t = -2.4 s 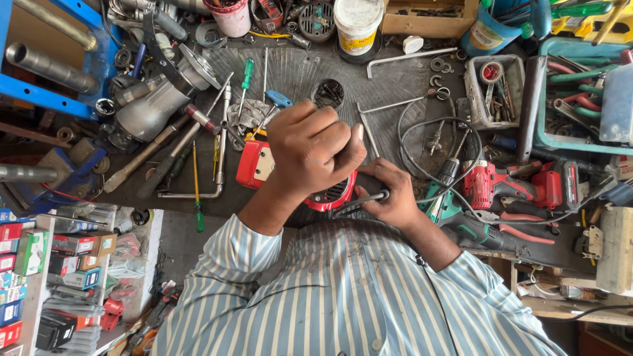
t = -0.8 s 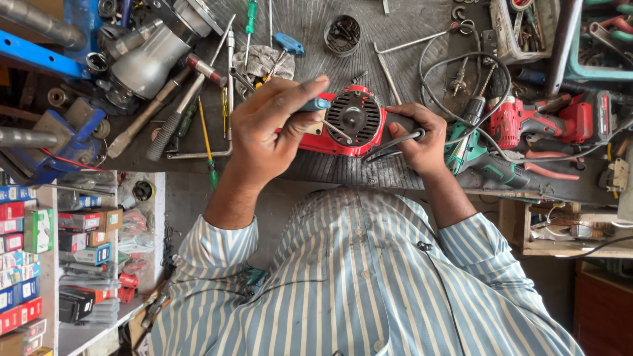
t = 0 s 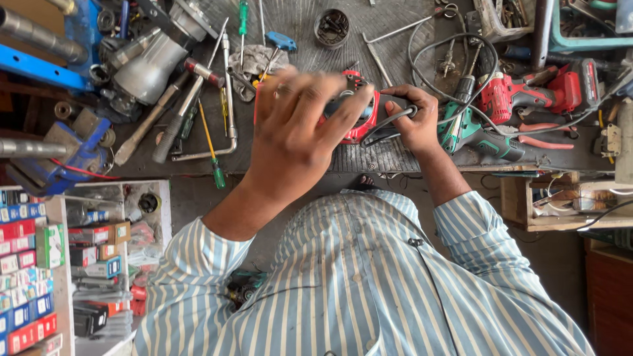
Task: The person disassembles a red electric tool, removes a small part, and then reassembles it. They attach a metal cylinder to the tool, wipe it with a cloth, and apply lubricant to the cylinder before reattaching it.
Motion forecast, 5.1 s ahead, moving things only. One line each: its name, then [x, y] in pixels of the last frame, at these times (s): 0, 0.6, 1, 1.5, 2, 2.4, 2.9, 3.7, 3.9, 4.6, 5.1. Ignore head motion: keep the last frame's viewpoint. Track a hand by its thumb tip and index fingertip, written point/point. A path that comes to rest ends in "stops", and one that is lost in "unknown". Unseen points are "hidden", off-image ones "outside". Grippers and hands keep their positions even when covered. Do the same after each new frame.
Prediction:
red electric power tool: [341, 119] [341, 107] [343, 99] [355, 100] [337, 97] [323, 94] stops
blue T-handle hex key: [341, 101] [348, 99] [355, 87] [340, 105] [338, 91] [352, 102] [356, 126] [336, 136] [351, 126] [354, 118] [345, 113]
left hand: [347, 121]/[363, 96] [368, 107]/[387, 101] [374, 108]/[380, 88] [332, 124]/[334, 114] [349, 128]/[308, 103] [354, 114]/[338, 93] [348, 129]/[334, 125] [346, 128]/[338, 121] [342, 133]/[340, 115] [371, 146]/[331, 106] [366, 136]/[375, 96]
right hand: [386, 106]/[386, 95] [382, 110]/[382, 96] [381, 111]/[380, 97] [383, 110]/[381, 96] [383, 113]/[381, 96] [412, 79]/[409, 56] [371, 84]/[345, 90] [339, 117]/[365, 102] [370, 89]/[331, 111] [369, 120]/[381, 88] [389, 130]/[388, 83]

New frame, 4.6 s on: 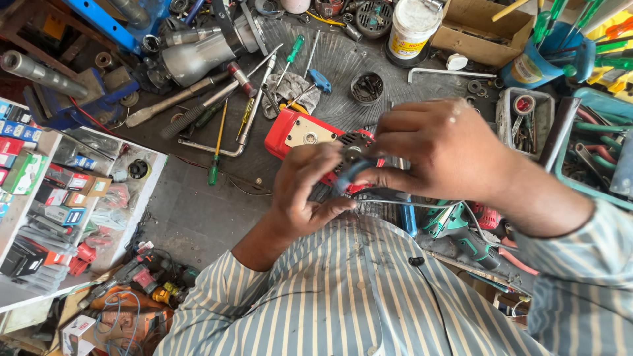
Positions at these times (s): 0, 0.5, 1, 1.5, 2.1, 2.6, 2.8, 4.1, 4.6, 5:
red electric power tool: [324, 143] [324, 143] [351, 148] [365, 172] [350, 149] [293, 142] [277, 180] [285, 168] [302, 174] [302, 150]
blue T-handle hex key: [351, 174] [346, 166] [364, 152] [354, 167] [345, 180] [345, 174] [355, 159] [351, 142] [365, 145] [378, 168]
left hand: [357, 204]/[335, 156] [356, 194]/[379, 162] [349, 156]/[362, 134] [349, 174]/[369, 161] [336, 181]/[352, 167] [369, 175]/[392, 172] [351, 178]/[371, 159] [340, 131]/[381, 134] [356, 154]/[383, 125] [380, 180]/[374, 154]
right hand: [364, 182]/[385, 158] [381, 196]/[395, 155] [371, 198]/[381, 166] [364, 194]/[371, 177] [342, 186]/[350, 172] [348, 184]/[360, 159] [345, 182]/[356, 159] [341, 179]/[354, 162] [343, 183]/[353, 170] [355, 180]/[361, 148]

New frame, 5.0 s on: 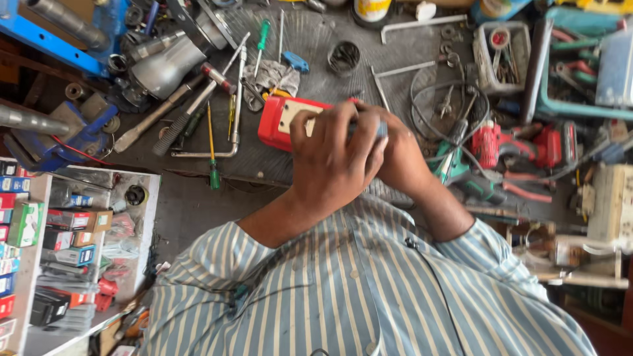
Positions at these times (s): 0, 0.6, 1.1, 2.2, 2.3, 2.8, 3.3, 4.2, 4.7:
red electric power tool: [302, 127] [320, 121] [314, 116] [313, 107] [313, 107] [311, 105] [325, 116] [307, 127] [321, 128]
blue T-handle hex key: [376, 130] [357, 130] [350, 141] hidden hidden hidden [346, 124] [255, 51] [255, 51]
left hand: [380, 141]/[369, 116] [348, 138]/[354, 117] [326, 122]/[356, 141] [416, 62]/[391, 72] [417, 70]/[397, 78] [390, 109]/[364, 100] [364, 108]/[359, 71] [233, 93]/[228, 75] [271, 138]/[289, 136]
right hand: [354, 149]/[353, 117] [348, 155]/[348, 131] [348, 162]/[345, 130] [378, 123]/[393, 113] [382, 130]/[392, 114] [371, 149]/[390, 138] [359, 149]/[388, 130] [346, 145]/[350, 141] [338, 152]/[390, 109]

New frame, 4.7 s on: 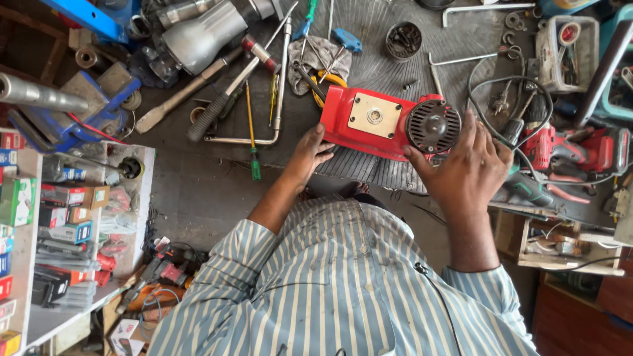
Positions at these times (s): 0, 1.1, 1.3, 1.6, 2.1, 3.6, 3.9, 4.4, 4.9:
red electric power tool: [388, 124] [369, 162] [361, 141] [359, 141] [369, 143] stops
black power cord with plug: [509, 104] [509, 104] [509, 104] [509, 104] [493, 106] [372, 277] [366, 253] [443, 258] [360, 200]
left hand: [317, 127]/[326, 122] [309, 160]/[308, 140] [298, 151]/[300, 144] [293, 161]/[293, 149] [458, 185]/[469, 161] [310, 337]/[304, 329] [334, 281]/[332, 267] [308, 296]/[304, 289] [306, 283]/[302, 278]
right hand: [404, 151]/[472, 110] [385, 227]/[422, 187] [390, 191]/[411, 167] [410, 203]/[422, 177] [535, 186]/[542, 173] [443, 265]/[438, 254] [416, 250]/[416, 235] [409, 271]/[406, 260] [434, 236]/[439, 232]

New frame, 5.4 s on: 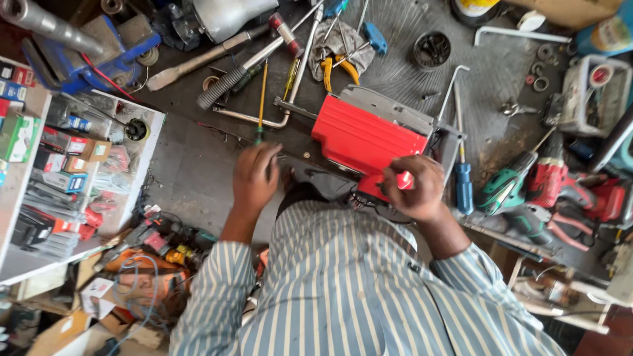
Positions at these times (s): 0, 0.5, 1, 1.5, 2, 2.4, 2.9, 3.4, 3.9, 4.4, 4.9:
red electric power tool: [376, 138] [376, 138] [386, 154] [381, 152] [375, 142] stops
short hollow metal sleeve: hidden outside outside outside [336, 138] [384, 163] [408, 158] [383, 132] [397, 162] [417, 180] [434, 187]
long steel cylinder: hidden outside outside outside outside outside outside outside outside [217, 11] [336, 15]
left hand: [272, 158]/[277, 147] [289, 122]/[298, 101] outside outside [328, 160]/[346, 128] [344, 74]/[349, 42] [207, 5]/outside outside outside [205, 32]/outside [338, 35]/outside
right hand: [385, 168]/[399, 162] [362, 125]/[376, 111] [406, 165]/[422, 159] [409, 144]/[425, 140] [347, 167]/[348, 144] [388, 186]/[387, 163] [412, 179]/[414, 155] [388, 152]/[391, 134] [396, 182]/[407, 161] [416, 199]/[426, 182] [432, 205]/[440, 185]

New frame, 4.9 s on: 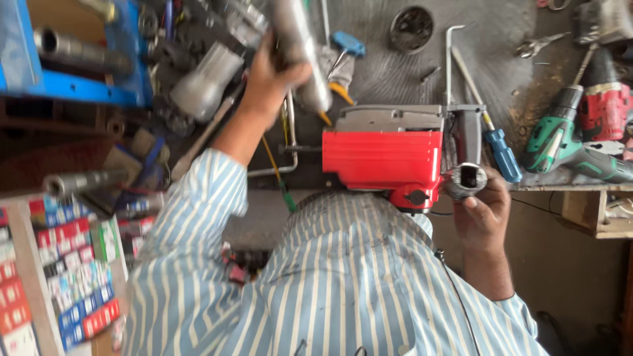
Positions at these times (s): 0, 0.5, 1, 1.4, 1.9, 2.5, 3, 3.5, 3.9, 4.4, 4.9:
short hollow metal sleeve: [466, 181] [461, 172] [430, 191] [370, 248] [315, 333] [247, 323] [226, 297] [246, 269] [242, 255] [228, 241] [237, 272]
green-handled screwdriver with yellow shaft: [281, 183] [281, 183] [281, 183] [281, 183] [281, 183] [281, 183] [281, 183] [281, 183] [281, 183] [241, 166] [245, 207]
small dark metal pin: hidden hidden [300, 262] [338, 290] [314, 348] hidden hidden hidden hidden hidden hidden
left hand: [309, 74]/[293, 31] [260, 85]/[246, 70] [305, 249]/[295, 244] [349, 282]/[339, 271] [329, 345]/[309, 333] [252, 327]/[246, 322] [221, 288]/[220, 287] [240, 262]/[242, 262] [234, 253]/[238, 249] [222, 237]/[228, 233] [232, 271]/[241, 268]
right hand: [471, 199]/[472, 171] [467, 191]/[467, 167] [450, 206]/[429, 176] [387, 257]/[364, 237] [332, 330]/[309, 317] [256, 322]/[245, 314] [223, 276]/[223, 272] [221, 239]/[220, 240] [243, 233]/[243, 232] [234, 169]/[230, 161] [243, 207]/[239, 205]

